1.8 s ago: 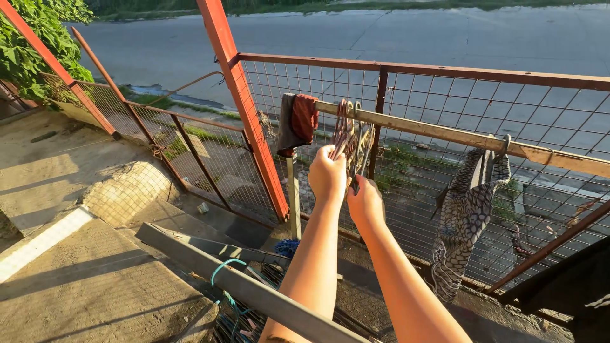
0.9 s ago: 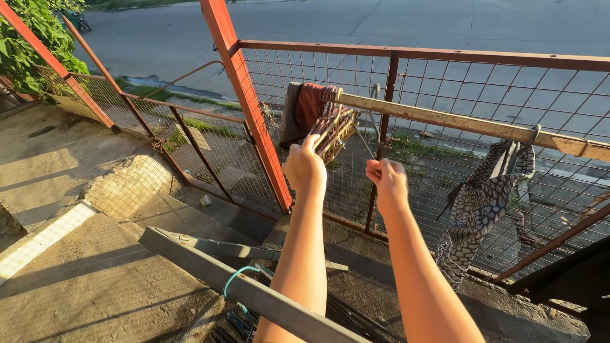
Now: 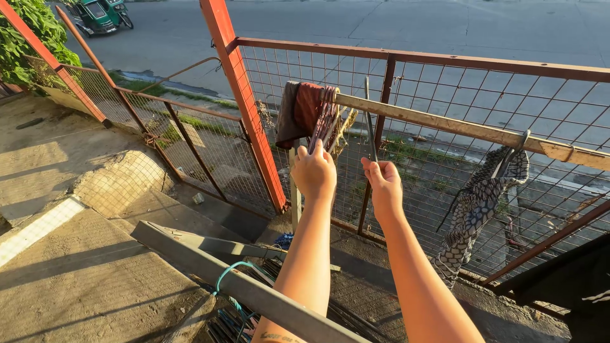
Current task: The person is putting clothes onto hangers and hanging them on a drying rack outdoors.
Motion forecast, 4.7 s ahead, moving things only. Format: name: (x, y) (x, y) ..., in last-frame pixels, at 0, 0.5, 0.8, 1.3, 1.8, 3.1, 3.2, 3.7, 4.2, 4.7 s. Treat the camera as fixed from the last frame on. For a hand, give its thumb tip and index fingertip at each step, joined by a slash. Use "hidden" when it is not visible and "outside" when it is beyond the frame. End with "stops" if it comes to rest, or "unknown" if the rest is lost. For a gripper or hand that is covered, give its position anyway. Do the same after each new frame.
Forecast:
black plastic hanger: (370, 129) (383, 214) (391, 269) outside outside outside outside (356, 309) hidden hidden
patterned shorts on a hanger: (478, 208) (478, 208) (478, 208) (478, 208) (478, 208) (478, 208) (478, 208) (478, 208) (490, 207) (466, 208)
left hand: (322, 152)/(317, 141) (342, 184)/(336, 166) (402, 260)/(392, 230) (392, 318)/(400, 335) outside outside outside outside (487, 228)/(466, 212) (467, 212)/(454, 189)
right hand: (373, 162)/(369, 165) (395, 174)/(392, 183) (397, 231)/(396, 241) (399, 328)/outside outside outside outside (407, 298)/(404, 294) (483, 209)/(504, 200) (455, 193)/(462, 191)

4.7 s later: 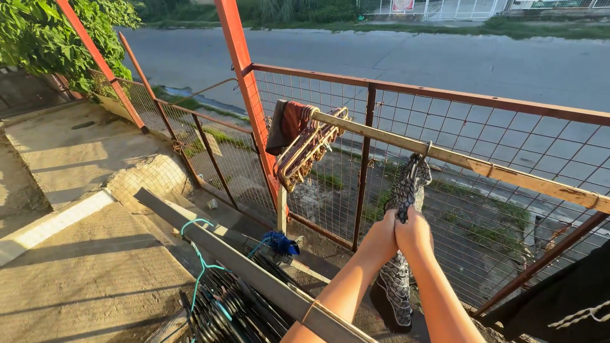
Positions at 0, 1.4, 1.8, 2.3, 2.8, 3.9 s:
bunch of brown and pink hangers: (311, 148) (292, 132) (297, 157) (272, 191) (312, 290) (318, 260)
patterned shorts on a hanger: (402, 229) (332, 196) (332, 199) (323, 198) (315, 179) (313, 170)
left hand: (402, 232)/(395, 210) (277, 140)/(271, 129) (286, 146)/(285, 140) (276, 196)/(272, 193) (319, 263)/(315, 260) (314, 244)/(313, 241)
right hand: (396, 214)/(406, 213) (319, 190)/(327, 185) (315, 191)/(326, 181) (315, 188)/(326, 174) (303, 180)/(312, 165) (311, 205)/(319, 194)

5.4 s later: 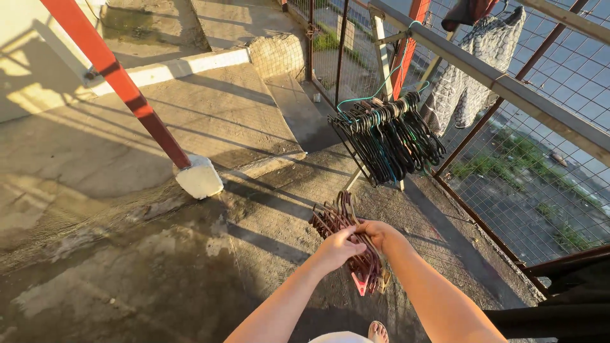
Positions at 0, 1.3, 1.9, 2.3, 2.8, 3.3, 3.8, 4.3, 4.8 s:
bunch of brown and pink hangers: (351, 243) (353, 156) (356, 131) (359, 135) (367, 109) (389, 152) hidden hidden hidden
left hand: (363, 248)/(358, 231) (345, 112)/(344, 95) (351, 98)/(353, 99) (352, 107)/(348, 109) (388, 137)/(387, 137) (530, 280)/(531, 283) outside outside outside
right hand: (351, 226)/(347, 225) (349, 154)/(350, 150) (356, 143)/(355, 138) (358, 151)/(369, 142) (391, 142)/(393, 141) (536, 296)/(536, 288) outside outside outside

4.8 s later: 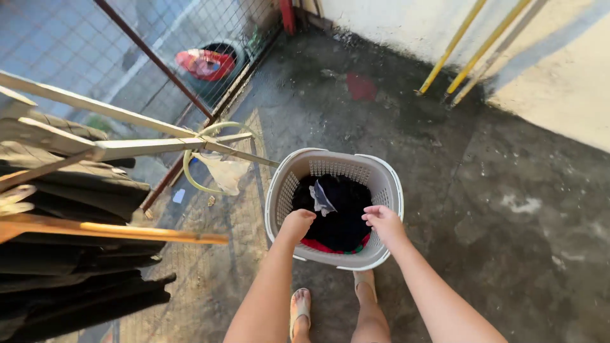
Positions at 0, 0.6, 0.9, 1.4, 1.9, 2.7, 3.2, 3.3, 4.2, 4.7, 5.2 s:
black shorts: (338, 231) (338, 231) (329, 223) (333, 226) (339, 194) (290, 219) (257, 259) (245, 274) outside outside outside
left hand: (313, 218)/(315, 216) (322, 234)/(315, 232) (320, 240)/(314, 227) (312, 234)/(313, 222) (336, 183)/(324, 178) (283, 168)/(267, 159) (220, 263)/(220, 257) (185, 289)/(186, 281) outside outside outside
right hand: (369, 216)/(366, 211) (339, 235)/(340, 229) (337, 227)/(337, 224) (345, 209)/(347, 210) (349, 210)/(354, 166) (309, 203)/(306, 188) (259, 203)/(244, 195) (249, 220)/(239, 224) outside outside outside

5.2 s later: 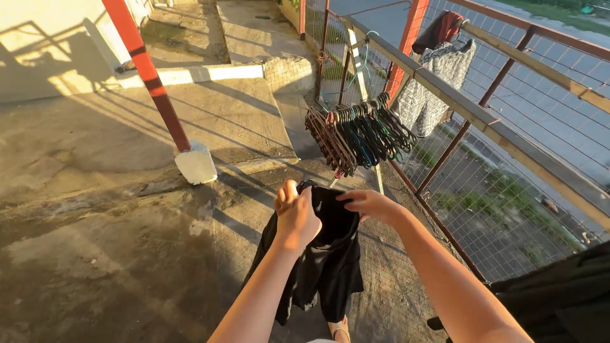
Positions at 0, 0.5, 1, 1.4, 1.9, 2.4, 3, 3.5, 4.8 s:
bunch of brown and pink hangers: (329, 141) (329, 141) (329, 141) (329, 141) (329, 141) (329, 141) (307, 143) (322, 140) (311, 140)
black shorts: (319, 257) (329, 190) (323, 174) (321, 167) (316, 175) (319, 170) (316, 183) (312, 178) (297, 196)
left hand: (308, 216)/(309, 191) (324, 192)/(325, 178) (333, 167)/(333, 156) (328, 169)/(326, 159) (325, 171)/(324, 160) (324, 173)/(323, 161) (323, 175)/(322, 165) (320, 179)/(320, 168) (312, 174)/(309, 175)
right hand: (352, 211)/(341, 194) (352, 166)/(349, 163) (340, 164)/(341, 162) (336, 164)/(338, 160) (335, 154)/(340, 156) (338, 151)/(342, 149) (330, 148)/(331, 146) (338, 143)/(340, 140) (334, 156)/(330, 152)

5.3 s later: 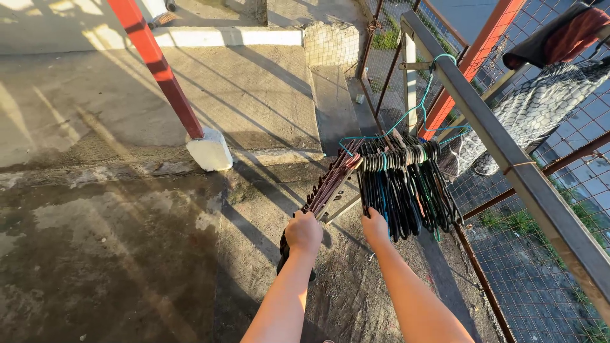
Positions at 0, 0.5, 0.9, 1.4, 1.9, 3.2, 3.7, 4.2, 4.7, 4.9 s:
black plastic hanger: (364, 192) (354, 196) (345, 241) (371, 292) outside outside outside outside outside outside
bunch of brown and pink hangers: (332, 181) (329, 185) (336, 182) (367, 178) stops
black shorts: (288, 255) (315, 287) (315, 280) (282, 281) outside outside outside outside outside outside
left hand: (316, 223)/(309, 221) (318, 228)/(312, 228) (331, 244)/(315, 236) (336, 276)/(332, 263) outside/(356, 340) outside outside outside outside outside
right hand: (364, 214)/(366, 206) (362, 182)/(364, 175) (358, 220)/(362, 216) (385, 256)/(383, 256) (442, 326)/(461, 315) outside outside outside outside outside

